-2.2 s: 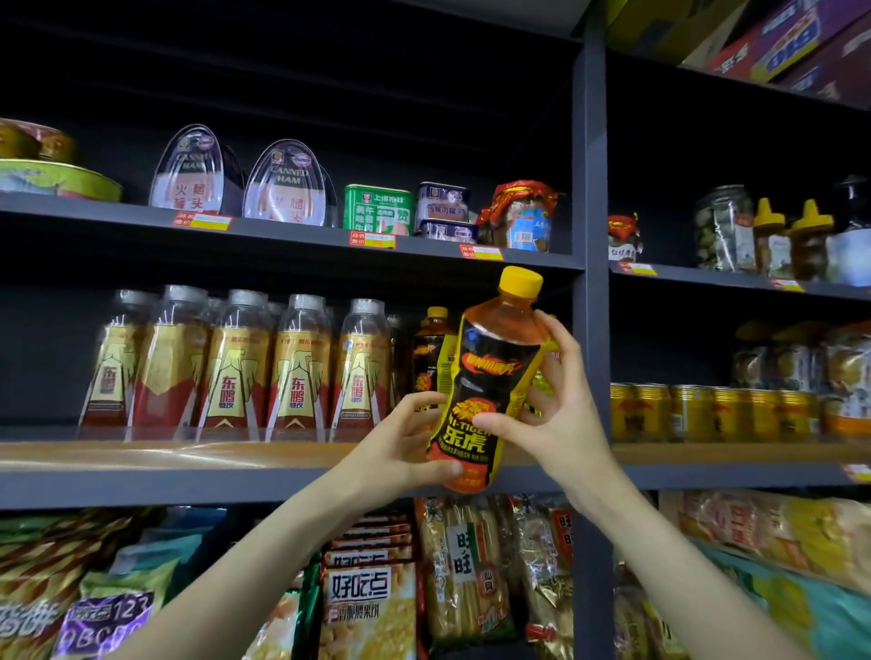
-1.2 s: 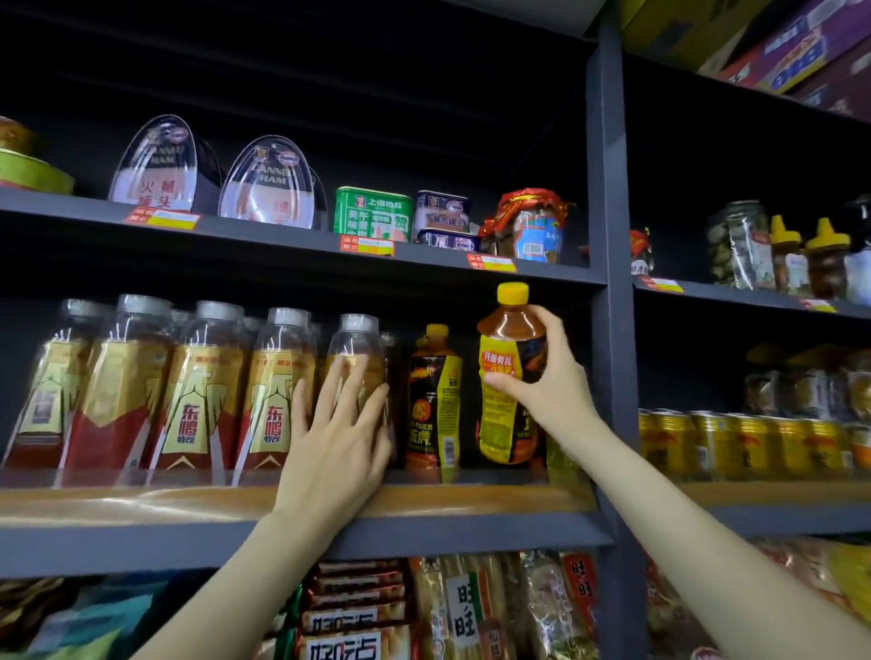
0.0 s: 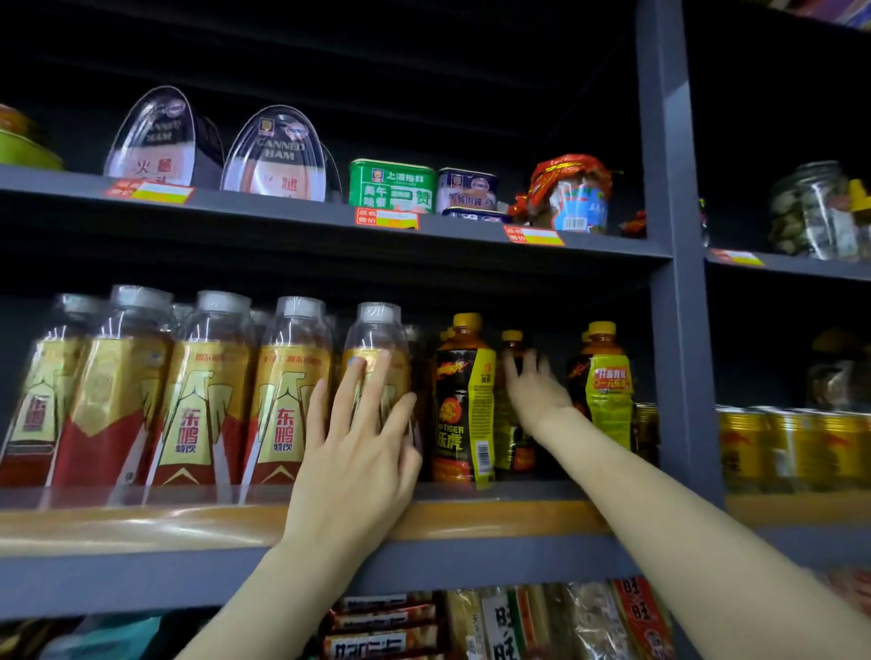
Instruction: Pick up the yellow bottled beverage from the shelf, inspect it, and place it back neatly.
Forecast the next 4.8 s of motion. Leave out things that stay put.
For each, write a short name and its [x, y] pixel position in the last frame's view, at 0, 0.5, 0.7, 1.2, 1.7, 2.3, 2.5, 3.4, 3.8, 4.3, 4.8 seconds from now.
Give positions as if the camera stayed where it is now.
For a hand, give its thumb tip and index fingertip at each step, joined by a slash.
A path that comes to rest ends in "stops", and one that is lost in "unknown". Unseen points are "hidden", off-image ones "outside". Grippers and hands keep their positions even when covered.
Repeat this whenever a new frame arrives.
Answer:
yellow-capped Hi-Tiger bottle: [603, 395] [599, 404] [567, 404] [523, 404] stops
yellow-capped Hi-Tiger bottle: hidden hidden [600, 404] [600, 404] [600, 404] [562, 405] [557, 404] [561, 410] stops
yellow-capped Hi-Tiger bottle: [464, 400] [464, 400] [464, 400] [464, 400] [464, 400] [464, 400] [464, 400] [640, 359] [536, 396] [582, 379] [613, 370]
left hand: [407, 436]/[401, 403] [405, 437]/[396, 403] [405, 437]/[397, 403] [405, 435]/[399, 402] [404, 437]/[401, 400] [405, 435]/[400, 400] [404, 438]/[399, 402] [466, 444]/[442, 378] [584, 473]/[511, 318] [521, 469]/[493, 405] [536, 436]/[501, 368]
right hand: [531, 401]/[509, 344] [592, 428]/[607, 336] [549, 430]/[580, 339] [509, 424]/[545, 347] [565, 367]/[591, 313] [539, 396]/[571, 340] [529, 382]/[573, 326] [650, 353]/[705, 317] [588, 384]/[565, 350] [571, 420]/[643, 295] [662, 373]/[613, 334]

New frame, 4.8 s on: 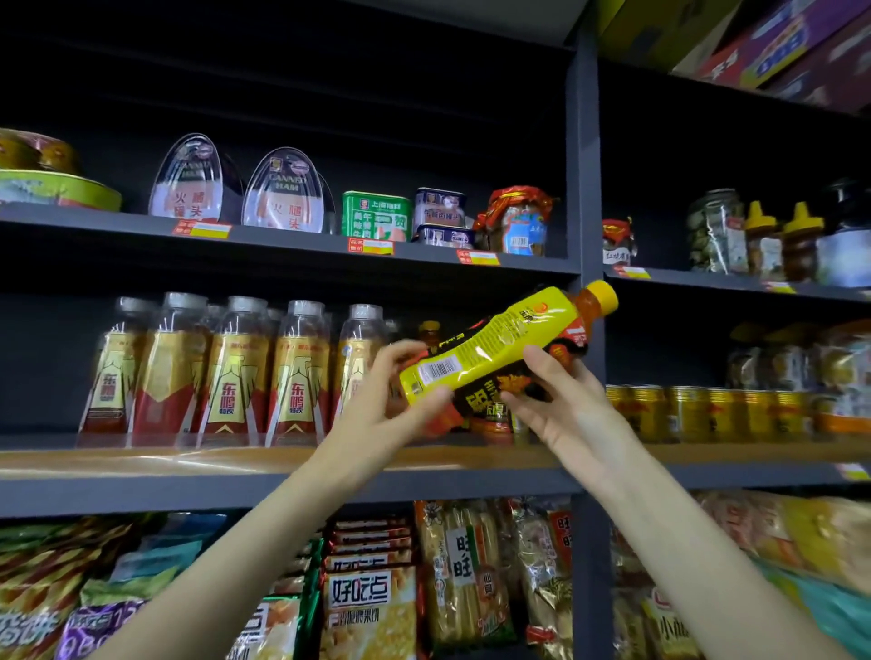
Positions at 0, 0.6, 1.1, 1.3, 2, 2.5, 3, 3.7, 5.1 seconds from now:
yellow-capped Hi-Tiger bottle: [504, 354] [514, 359] [501, 374] [534, 370] [514, 372] [528, 375] stops
yellow-capped Hi-Tiger bottle: [430, 370] [430, 370] [430, 370] [430, 370] [430, 370] [430, 370] [424, 380] [534, 312] [524, 363]
left hand: [452, 391]/[440, 353] [454, 404]/[433, 354] [493, 425]/[477, 339] [452, 434]/[459, 407] [407, 415]/[385, 375] [387, 406]/[384, 375] [373, 403]/[382, 369] [442, 369]/[445, 356] [452, 391]/[445, 368]
right hand: [527, 356]/[517, 331] [544, 334]/[526, 318] [546, 350]/[524, 352] [529, 374]/[567, 310] [486, 371]/[513, 308] [507, 371]/[512, 315] [405, 370]/[442, 323] [520, 308]/[562, 244] [551, 335]/[542, 315]

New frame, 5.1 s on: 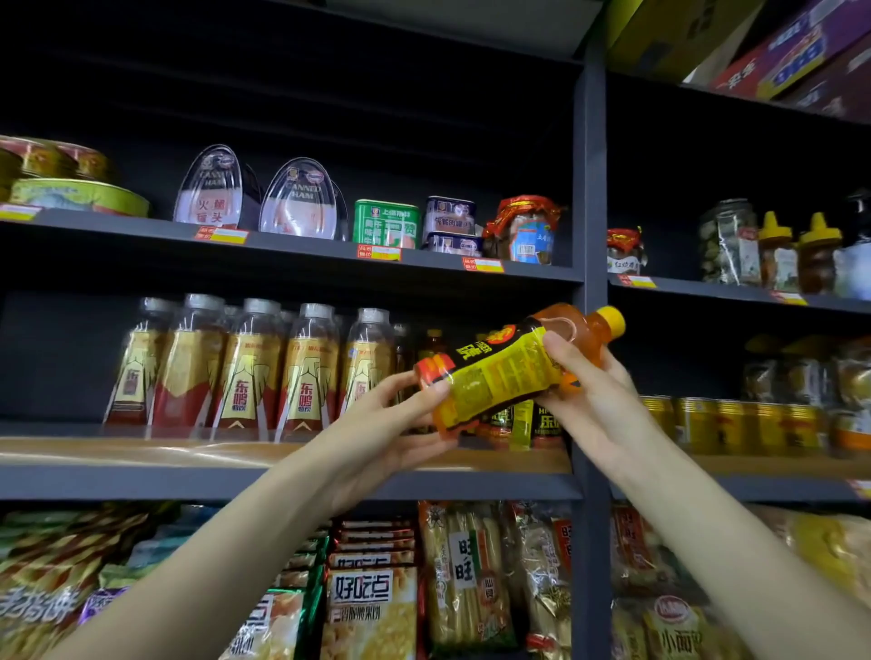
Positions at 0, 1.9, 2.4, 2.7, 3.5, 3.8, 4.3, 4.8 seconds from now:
yellow-capped Hi-Tiger bottle: [517, 367] outside outside outside hidden hidden hidden hidden
left hand: [449, 393]/[445, 371] outside outside outside [580, 604]/[571, 583] [329, 418]/[340, 381] [375, 378]/[381, 338] [373, 378]/[381, 339]
right hand: [547, 340]/[542, 321] outside outside outside [681, 562]/[672, 514] [433, 413]/[426, 372] [430, 379]/[442, 326] [418, 376]/[437, 320]

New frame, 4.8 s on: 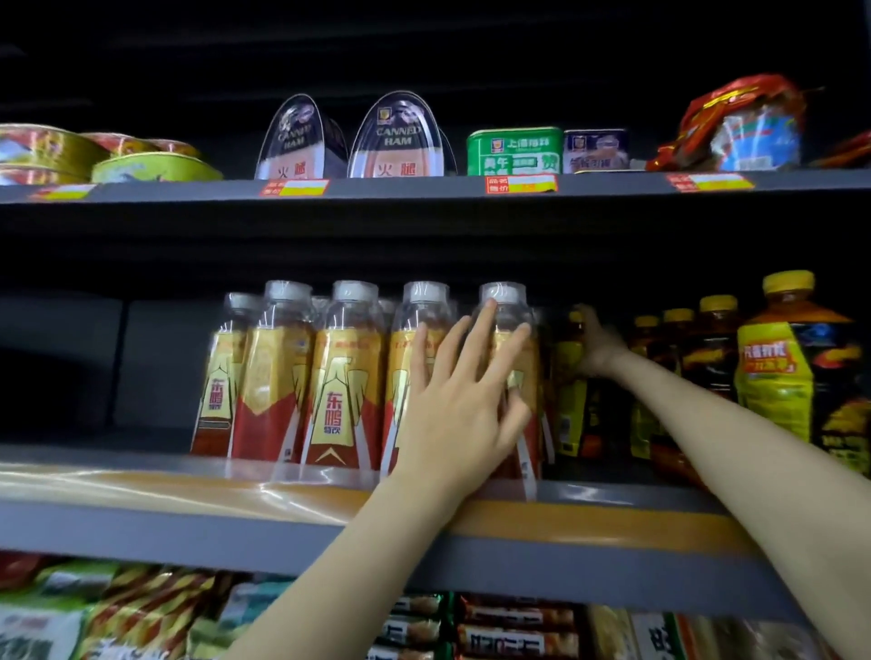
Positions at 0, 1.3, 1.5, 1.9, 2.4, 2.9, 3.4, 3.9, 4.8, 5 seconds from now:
yellow-capped Hi-Tiger bottle: [800, 381] [800, 381] [800, 381] [800, 381] [800, 381] [800, 381] [800, 381] [800, 381] [695, 394] [629, 391]
yellow-capped Hi-Tiger bottle: [578, 384] [658, 437] [724, 422] [683, 430] [655, 379] [799, 352] [635, 387] [588, 388] stops
left hand: [515, 387]/[521, 327] [646, 510]/[597, 318] [581, 432]/[566, 394] [620, 554]/[695, 446] [609, 478]/[566, 335] [521, 429]/[540, 395] [512, 428]/[519, 389] [510, 429]/[516, 387] [511, 432]/[514, 394] [511, 435]/[514, 394]
right hand: [557, 379]/[576, 303] [784, 422]/[753, 381] [772, 398]/[854, 284] [762, 368]/[808, 326] [739, 354]/[723, 314] [735, 396]/outside [599, 378]/[651, 293] [594, 410]/[575, 317] [651, 403]/[665, 318] [597, 402]/[605, 327]

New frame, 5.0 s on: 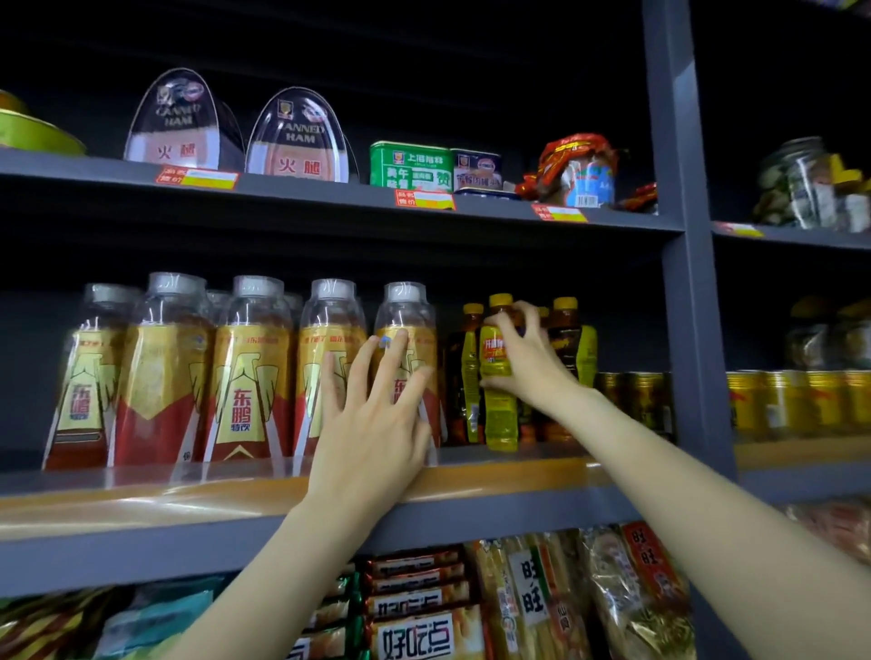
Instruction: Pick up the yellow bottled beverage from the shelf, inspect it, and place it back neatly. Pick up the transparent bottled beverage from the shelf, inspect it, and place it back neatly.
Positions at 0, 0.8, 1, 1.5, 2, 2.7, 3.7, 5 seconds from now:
large clear bottle with gold and red label: [406, 370] [406, 370] [406, 370] [414, 366] [616, 292] [469, 375] [479, 382] [581, 344]
left hand: [416, 413]/[417, 379] [426, 408]/[426, 355] [408, 402]/[371, 346] [408, 401]/[364, 368] [417, 403]/[389, 364] [490, 465]/[405, 279] [437, 509]/[399, 380] [370, 427]/[374, 370]
right hand: [481, 383]/[487, 320] [485, 358]/[493, 308] [420, 393]/[434, 325] [398, 406]/[430, 345] [572, 336]/[614, 276] [532, 332]/[483, 362] [500, 381]/[496, 330] [609, 292]/[625, 292]

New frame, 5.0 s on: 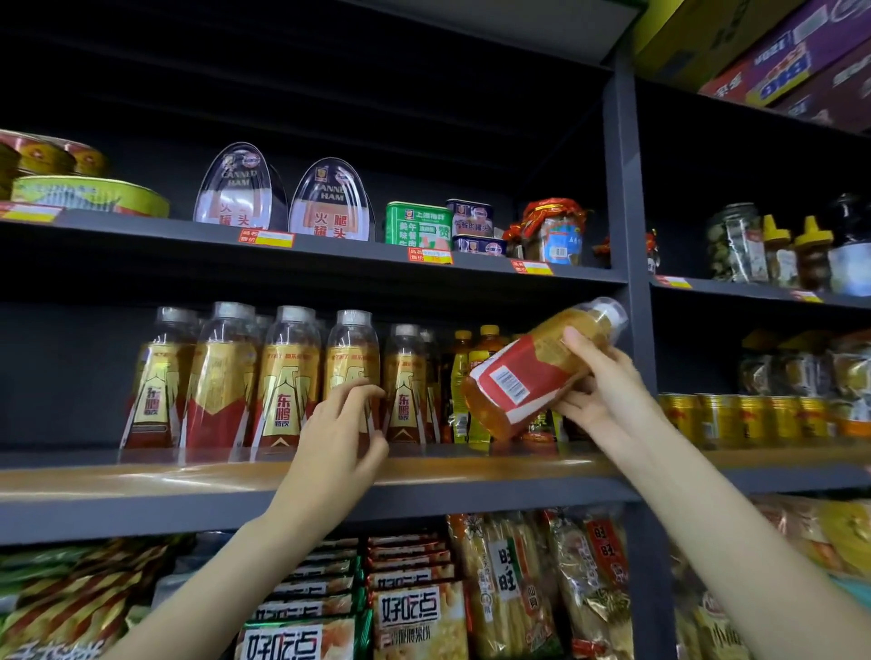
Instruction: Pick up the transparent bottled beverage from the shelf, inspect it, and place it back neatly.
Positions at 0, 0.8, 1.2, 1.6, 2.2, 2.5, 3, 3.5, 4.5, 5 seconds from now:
large clear bottle with gold and red label: [542, 369] [165, 316] [17, 352] [55, 376] stops
small clear bottle with gold and red label: [429, 386] [429, 386] [429, 386] [429, 386] [429, 386] [431, 385] [435, 382] [453, 381] [463, 354] [374, 400]
left hand: [384, 426]/[388, 384] [207, 364]/[153, 329] [59, 394]/outside [96, 398]/[16, 358] [359, 400]/[336, 341] [359, 404]/[337, 340] [359, 403]/[336, 340] [360, 403]/[337, 341] [405, 410]/[400, 382] [370, 466]/[333, 344]
right hand: [560, 333]/[578, 331] [291, 326]/[280, 317] [196, 345]/[203, 326] [246, 353]/[244, 337] [423, 379]/[439, 341] [412, 367]/[435, 323] [435, 371]/[440, 317] [441, 370]/[453, 312] [475, 345]/[525, 288] [426, 371]/[407, 378]

